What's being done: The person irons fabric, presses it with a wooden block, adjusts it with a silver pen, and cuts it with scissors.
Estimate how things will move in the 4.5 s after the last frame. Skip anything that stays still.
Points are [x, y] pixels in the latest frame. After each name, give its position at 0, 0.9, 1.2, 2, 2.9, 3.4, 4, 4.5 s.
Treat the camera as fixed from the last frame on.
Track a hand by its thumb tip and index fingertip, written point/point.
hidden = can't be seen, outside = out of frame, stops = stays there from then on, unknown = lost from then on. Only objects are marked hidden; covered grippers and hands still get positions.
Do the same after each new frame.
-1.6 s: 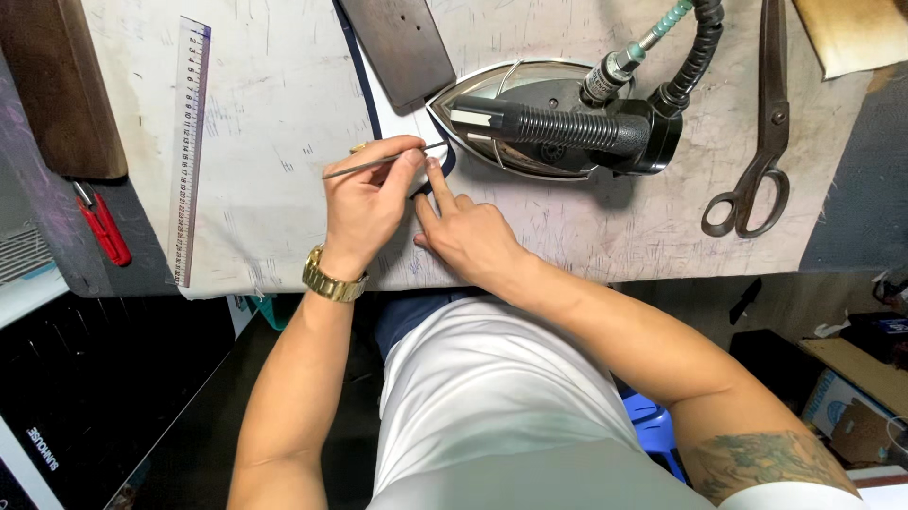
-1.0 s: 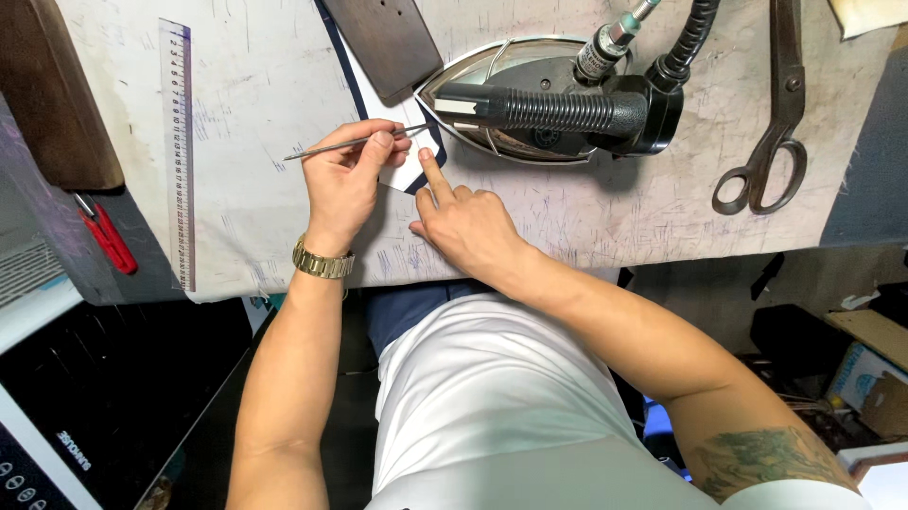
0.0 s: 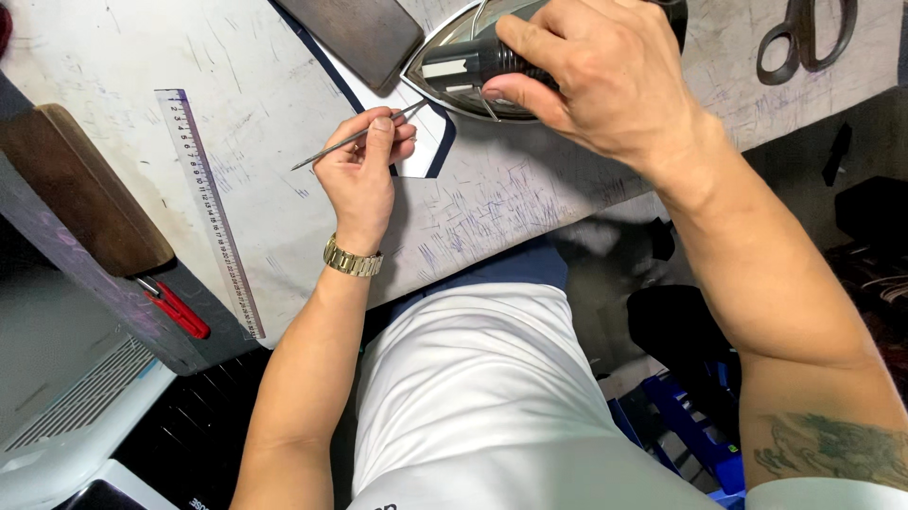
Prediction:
left hand: [383, 120]/[390, 114] [385, 117]/[391, 112] [404, 113]/[409, 109] [385, 117]/[392, 115] [388, 116]/[395, 113] [397, 116]/[405, 115] [390, 116]/[399, 116] [386, 113]/[393, 112]
right hand: [488, 87]/[509, 32] [428, 193]/[418, 157] [429, 198]/[427, 164] [474, 86]/[497, 35] [417, 197]/[419, 168] [410, 207]/[425, 177] [488, 173]/[488, 173] [539, 291]/[562, 231]

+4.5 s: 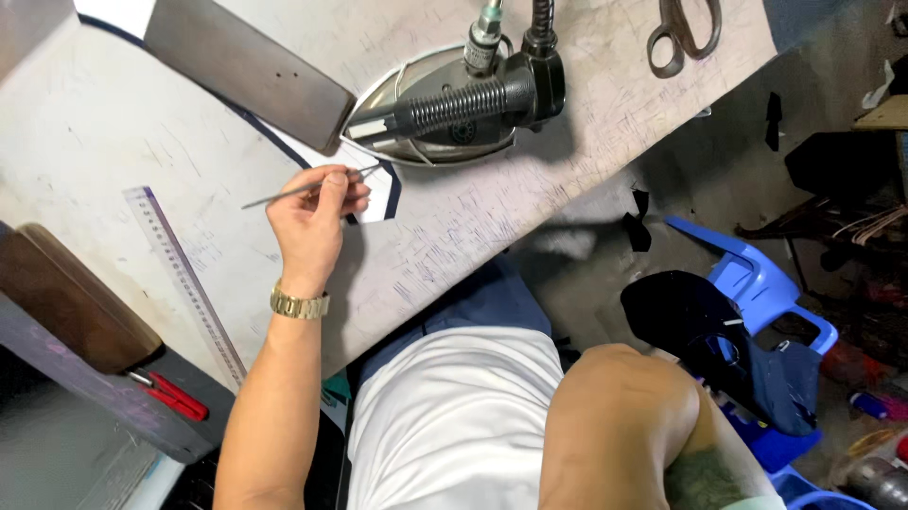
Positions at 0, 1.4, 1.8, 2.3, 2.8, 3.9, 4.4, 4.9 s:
steam iron: [451, 105] [449, 119] [456, 125] stops
thin silver pen: [312, 187] [320, 189] [321, 188] [328, 186] [319, 190] [318, 189] [335, 188] [321, 190]
left hand: [341, 173]/[347, 171] [345, 175]/[356, 176] [349, 176]/[355, 173] [362, 176]/[369, 172] [349, 180]/[356, 178] [348, 179]/[354, 176] [368, 179]/[374, 175] [354, 182]/[361, 180]
right hand: [460, 289]/[464, 237] [393, 152]/[410, 117] [378, 244]/[379, 214] [378, 251]/[385, 221] [379, 242]/[376, 213] [376, 235]/[377, 218] [381, 259]/[387, 224] [374, 259]/[383, 223]

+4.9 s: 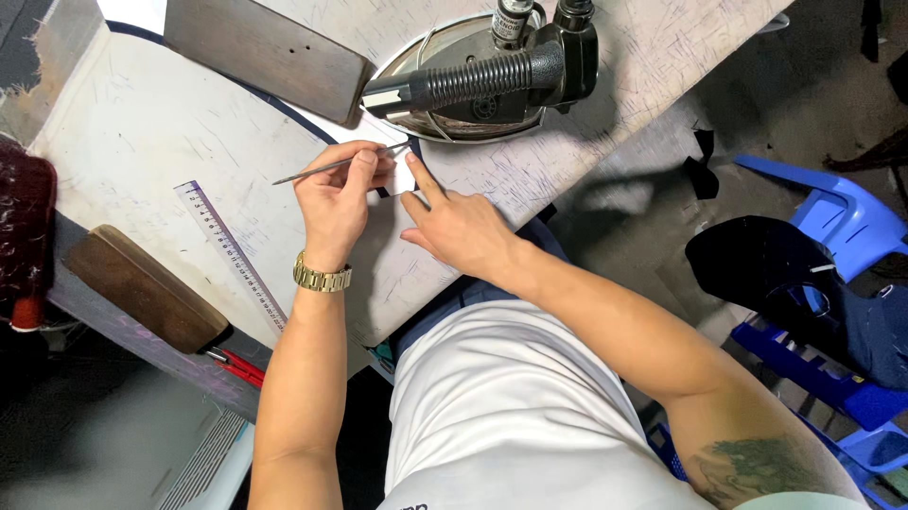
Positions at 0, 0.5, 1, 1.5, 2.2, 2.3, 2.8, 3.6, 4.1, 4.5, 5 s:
steam iron: [472, 79] [471, 82] [475, 92] [474, 101] [479, 98] [479, 98] [479, 98] [477, 105] [478, 115] stops
right hand: [403, 228]/[407, 190] [423, 106]/[444, 75] [425, 115]/[447, 81] [421, 124]/[447, 102] [399, 239]/[403, 208] [397, 240]/[405, 210] [387, 235]/[410, 210] [431, 123]/[454, 93] [405, 165]/[424, 145] [388, 228]/[396, 206] [388, 232]/[401, 209]

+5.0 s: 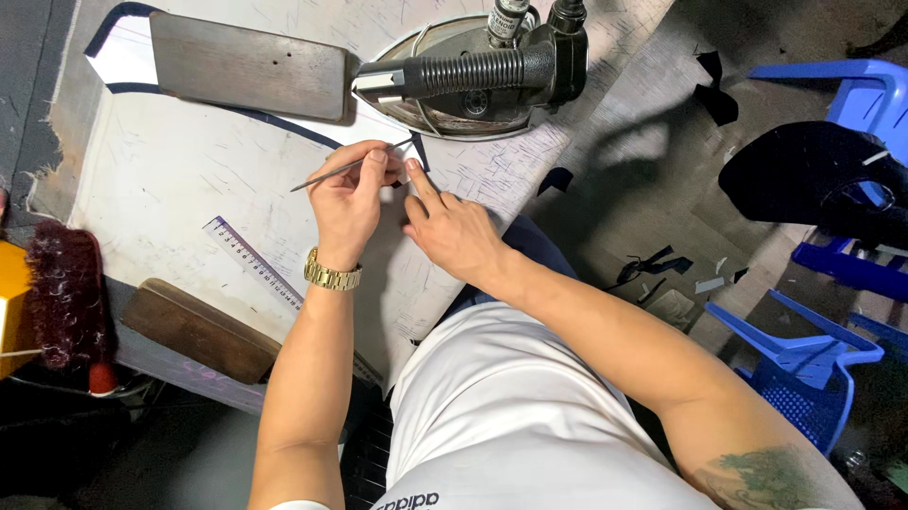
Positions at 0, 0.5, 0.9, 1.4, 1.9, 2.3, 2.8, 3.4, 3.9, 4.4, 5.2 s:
steam iron: [465, 75] [465, 75] [463, 81] [464, 90] [464, 90] [464, 90] [465, 91] [466, 108] [466, 108] [466, 108] [456, 122]
thin silver pen: [352, 164] [347, 165] [346, 165] [348, 163] [346, 164] [352, 175] [349, 175] [349, 174] [351, 176] [351, 188] [353, 187]
left hand: [381, 149]/[388, 146] [375, 152]/[382, 150] [372, 151]/[378, 150] [377, 151]/[383, 149] [375, 150]/[382, 148] [380, 161]/[386, 155] [373, 161]/[380, 159] [377, 161]/[383, 159] [382, 163]/[387, 159] [379, 175]/[385, 169] [377, 174]/[385, 171]
right hand: [407, 224]/[413, 197] [421, 168]/[415, 159] [443, 89]/[454, 70] [407, 196]/[403, 184] [402, 209]/[407, 187] [409, 216]/[415, 192] [457, 103]/[461, 80] [427, 188]/[422, 174] [413, 215]/[415, 195] [417, 223]/[420, 202] [446, 145]/[457, 126]

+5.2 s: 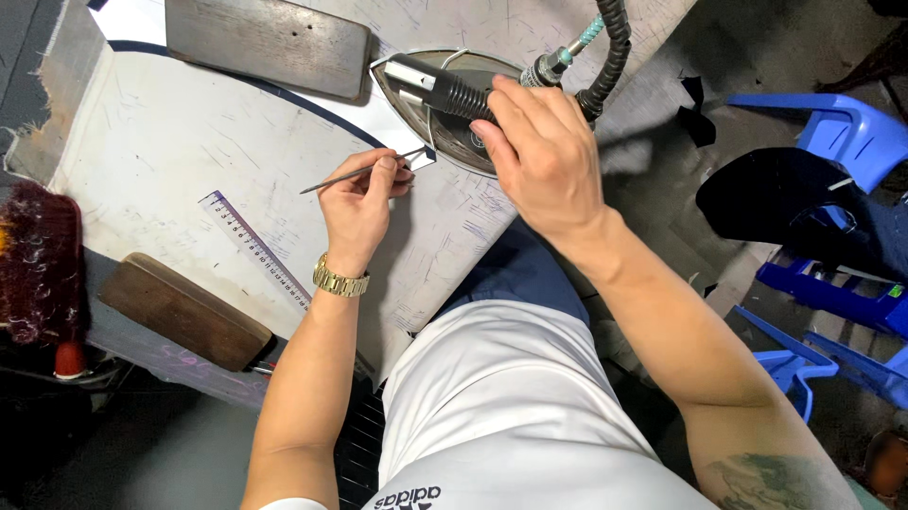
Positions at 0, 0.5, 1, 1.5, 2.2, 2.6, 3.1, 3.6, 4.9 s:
steam iron: [475, 111] [476, 112] [476, 112] [476, 112] [470, 113] [456, 130] stops
thin silver pen: [363, 170] [361, 171] [368, 176] [365, 179] [363, 177] [341, 198] [307, 235] stops
flat dark wooden block: [268, 42] [268, 42] [268, 42] [268, 42] [268, 42] [268, 42] [268, 42] [268, 42] [260, 17]
left hand: [388, 159]/[395, 157] [389, 159]/[395, 154] [398, 164]/[401, 159] [391, 167]/[396, 163] [388, 165]/[396, 165] [368, 196]/[375, 219] [36, 35]/[29, 18] outside [265, 73]/outside
right hand: [471, 129]/[484, 110] [419, 209]/[423, 185] [418, 214]/[425, 193] [486, 176]/[498, 153] [400, 109]/[445, 81] [398, 109]/[446, 108] [399, 113]/[440, 109] [406, 119]/[446, 104] [400, 126]/[449, 110]

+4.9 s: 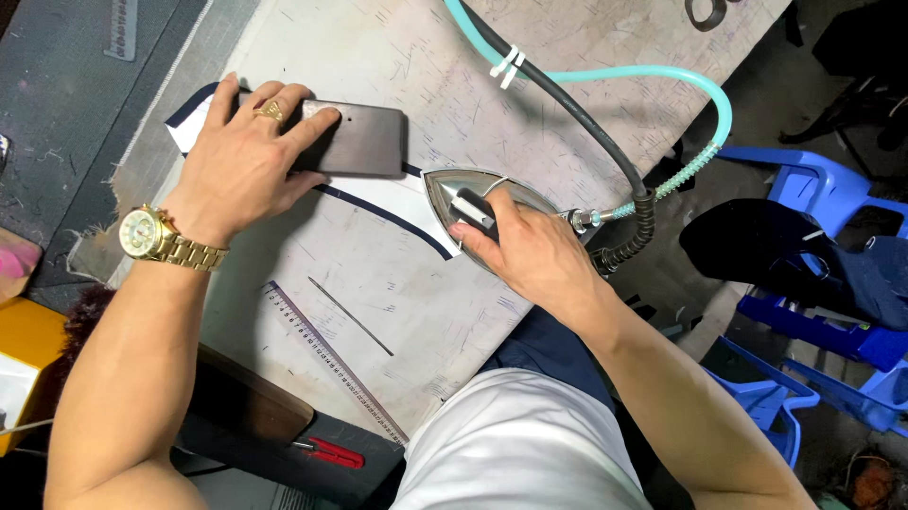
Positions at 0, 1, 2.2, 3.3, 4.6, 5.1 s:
steam iron: [499, 222] [501, 218] [498, 225] [464, 293] outside outside
flat dark wooden block: [329, 137] [398, 63] [411, 58] [444, 203] [425, 204] [425, 204]
white fabric collar with navy trim: [340, 187] [340, 187] [340, 187] [340, 187] [309, 158] [326, 157]
left hand: [327, 180]/[337, 111] [343, 107]/[322, 67] [374, 87]/[416, 17] [393, 203]/[440, 195] [222, 137]/[173, 161] [293, 109]/[287, 116]
right hand: [457, 234]/[497, 216] [463, 239]/[496, 218] [455, 252]/[489, 228] [408, 335]/[457, 313] outside outside

